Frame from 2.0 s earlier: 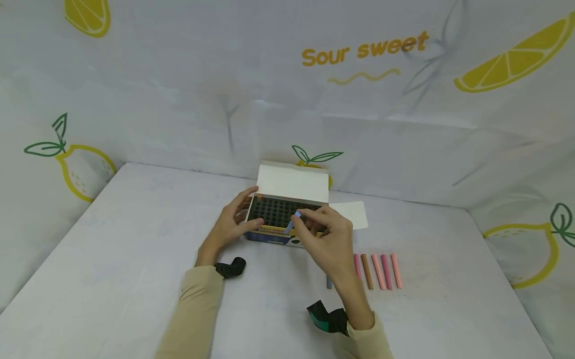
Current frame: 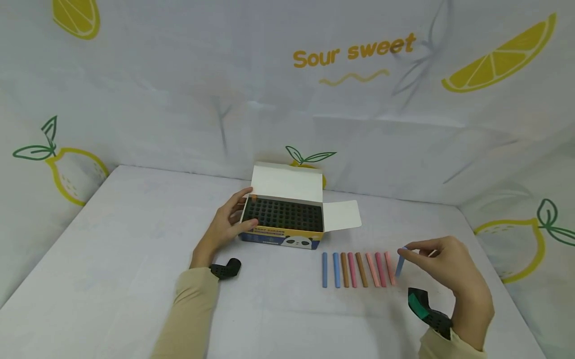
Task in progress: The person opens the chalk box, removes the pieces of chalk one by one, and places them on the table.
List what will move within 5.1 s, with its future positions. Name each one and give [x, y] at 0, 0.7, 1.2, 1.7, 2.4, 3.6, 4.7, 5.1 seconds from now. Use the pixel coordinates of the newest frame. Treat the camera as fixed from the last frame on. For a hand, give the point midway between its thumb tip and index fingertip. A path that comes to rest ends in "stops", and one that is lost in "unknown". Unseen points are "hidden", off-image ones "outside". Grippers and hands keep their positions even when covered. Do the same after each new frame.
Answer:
right hand: [410, 253] [413, 257] [412, 256] [406, 250] [403, 254] [405, 239] [357, 209] [323, 193]

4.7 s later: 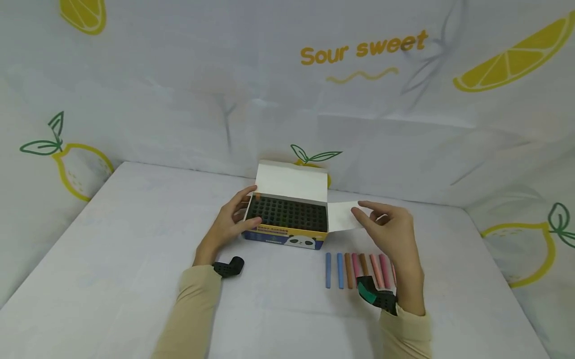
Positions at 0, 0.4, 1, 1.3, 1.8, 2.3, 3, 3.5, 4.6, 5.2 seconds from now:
right hand: [362, 209] [328, 192] [287, 186] [270, 186] [261, 190] [262, 197] [263, 197] [263, 195] [265, 181] [273, 183]

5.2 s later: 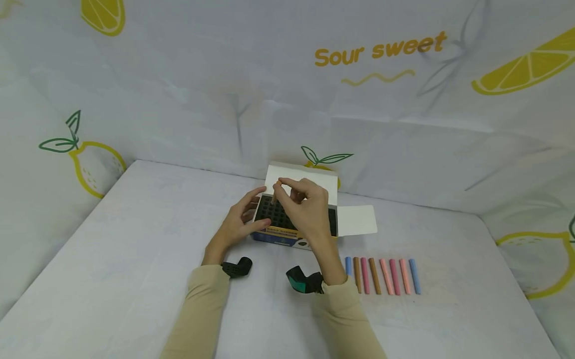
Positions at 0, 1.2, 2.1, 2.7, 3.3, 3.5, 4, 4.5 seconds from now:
orange-brown chalk stick: [276, 193] [312, 221] [342, 232] [365, 239] [405, 256] [422, 266] [429, 278] [427, 275]
right hand: [283, 184] [319, 216] [349, 229] [373, 234] [412, 246] [429, 255] [439, 263] [435, 261]

